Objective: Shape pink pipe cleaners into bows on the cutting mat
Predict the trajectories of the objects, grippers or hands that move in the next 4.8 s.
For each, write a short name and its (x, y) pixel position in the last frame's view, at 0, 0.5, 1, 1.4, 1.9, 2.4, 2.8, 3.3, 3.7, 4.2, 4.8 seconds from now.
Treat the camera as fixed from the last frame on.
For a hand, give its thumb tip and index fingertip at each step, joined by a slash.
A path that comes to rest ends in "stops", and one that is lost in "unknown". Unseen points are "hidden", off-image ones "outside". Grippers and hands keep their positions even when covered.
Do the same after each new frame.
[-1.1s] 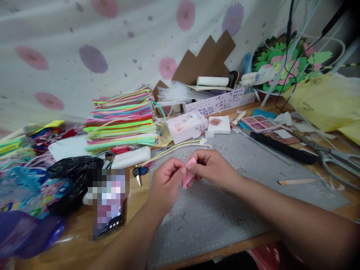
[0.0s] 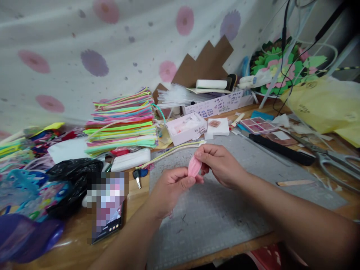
pink pipe cleaner loop: (195, 167) (196, 171) (195, 177) (197, 178) (198, 173) (198, 180) (196, 170) (199, 174) (197, 178) (196, 171) (188, 169)
left hand: (195, 177)/(202, 180) (196, 180)/(202, 186) (196, 184)/(204, 193) (199, 188)/(207, 195) (198, 183)/(206, 191) (201, 187)/(207, 197) (196, 182)/(203, 189) (201, 189)/(209, 197) (198, 185)/(206, 196) (196, 183)/(203, 191) (189, 169)/(191, 179)
right hand: (194, 154)/(198, 163) (191, 156)/(198, 175) (189, 164)/(199, 181) (191, 165)/(198, 177) (196, 156)/(200, 179) (189, 168)/(203, 177) (198, 157)/(204, 173) (197, 157)/(204, 172) (191, 166)/(200, 178) (196, 161)/(201, 178) (187, 169)/(200, 175)

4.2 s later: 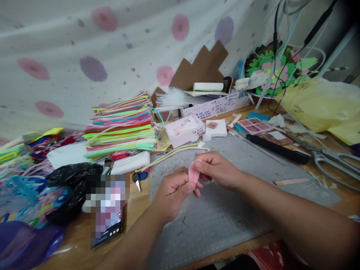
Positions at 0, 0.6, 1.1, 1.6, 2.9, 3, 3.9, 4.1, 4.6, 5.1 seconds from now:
pink pipe cleaner loop: (193, 173) (187, 171) (185, 173) (185, 173) (185, 176) (185, 176) (179, 167) (179, 174) (176, 178) (178, 182)
left hand: (194, 185)/(201, 192) (187, 171)/(189, 181) (186, 172)/(188, 178) (185, 173)/(186, 183) (187, 173)/(186, 183) (187, 173)/(186, 184) (179, 164)/(179, 165) (181, 166)/(180, 171) (187, 172)/(185, 191) (186, 175)/(182, 194)
right hand: (194, 163)/(199, 180) (186, 172)/(198, 177) (188, 174)/(194, 178) (186, 173)/(189, 177) (188, 172)/(190, 177) (188, 172)/(190, 177) (184, 182)/(191, 185) (185, 188)/(191, 190) (181, 191)/(187, 201) (182, 194)/(187, 204)

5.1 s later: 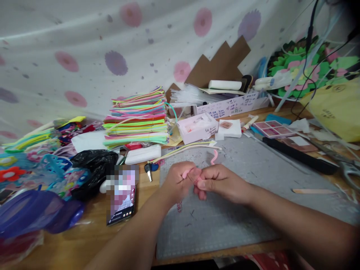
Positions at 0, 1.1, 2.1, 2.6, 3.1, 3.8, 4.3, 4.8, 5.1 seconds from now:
pink pipe cleaner loop: (192, 174) (193, 170) (195, 162) (194, 162) (199, 173) (199, 172) (197, 169) stops
left hand: (201, 168)/(194, 186) (194, 162)/(186, 175) (195, 161)/(192, 166) (195, 162)/(192, 164) (200, 168)/(196, 172) (200, 166)/(197, 168) (200, 162)/(200, 169) (199, 163)/(200, 174) (200, 164)/(201, 176)
right hand: (197, 185)/(199, 195) (195, 177)/(199, 187) (198, 169)/(202, 181) (196, 170)/(202, 183) (200, 166)/(203, 173) (200, 164)/(202, 170) (202, 163)/(201, 169) (202, 162)/(201, 169) (199, 163)/(199, 168)

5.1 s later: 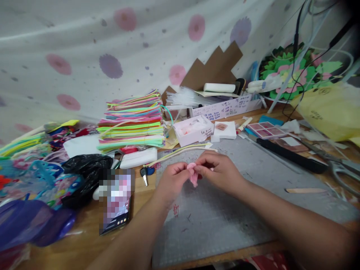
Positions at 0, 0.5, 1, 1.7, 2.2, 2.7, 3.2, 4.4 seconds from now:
pink pipe cleaner loop: (192, 173) (181, 163) (189, 160) (189, 158) (200, 166) (206, 165) stops
pink pipe cleaner loop: (210, 158) (210, 158) (206, 159) (198, 162) (206, 171) (212, 167) (215, 168) (215, 168)
left hand: (195, 168)/(197, 180) (182, 157)/(187, 162) (195, 168)/(194, 163) (197, 167)/(197, 165) (207, 178)/(209, 177) (187, 161)/(186, 162) (214, 205)/(206, 206) (213, 205)/(203, 203)
right hand: (195, 167)/(195, 172) (217, 147)/(214, 149) (213, 156)/(205, 156) (202, 161)/(200, 160) (199, 160)/(201, 167) (209, 157)/(211, 159) (207, 148)/(208, 151) (191, 135)/(190, 138)

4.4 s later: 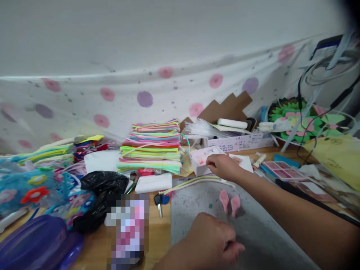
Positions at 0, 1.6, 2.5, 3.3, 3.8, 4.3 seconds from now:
long pink pipe cleaner: hidden hidden (228, 135) (159, 197) (157, 195) (160, 197)
left hand: (240, 255)/(227, 249) (235, 235)/(233, 228) (221, 219)/(220, 215) (191, 183)/(199, 192) (193, 185)/(201, 195) (191, 184)/(201, 196)
right hand: (210, 166)/(209, 168) (178, 135)/(178, 136) (256, 136)/(258, 138) (178, 142)/(176, 140) (174, 134)/(172, 133) unknown

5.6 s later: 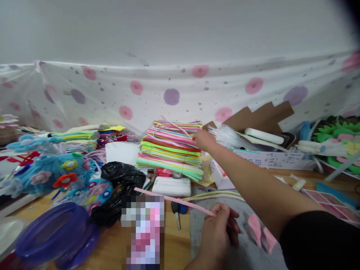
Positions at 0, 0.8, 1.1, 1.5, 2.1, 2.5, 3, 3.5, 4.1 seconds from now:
long pink pipe cleaner: (184, 202) (186, 200) (201, 205) (228, 200) (228, 196) (230, 192) (243, 197) (241, 198) (241, 190)
long pink pipe cleaner: hidden (194, 139) (231, 158) (266, 195) (241, 224) (243, 209) (254, 205) (266, 197) (272, 194)
left hand: (225, 201)/(234, 217) (226, 201)/(231, 214) (241, 224)/(231, 215) (266, 235)/(265, 240) (258, 228)/(260, 252) (258, 229)/(260, 251) (267, 239)/(270, 258) (237, 215)/(238, 222) (254, 238)/(247, 247)
right hand: (196, 141)/(194, 141) (222, 151)/(222, 154) (279, 183)/(282, 186) (298, 269)/outside (265, 240)/(254, 232) (298, 230)/(282, 218) (249, 221)/(246, 229) (256, 197)/(256, 210) (264, 192)/(256, 198)

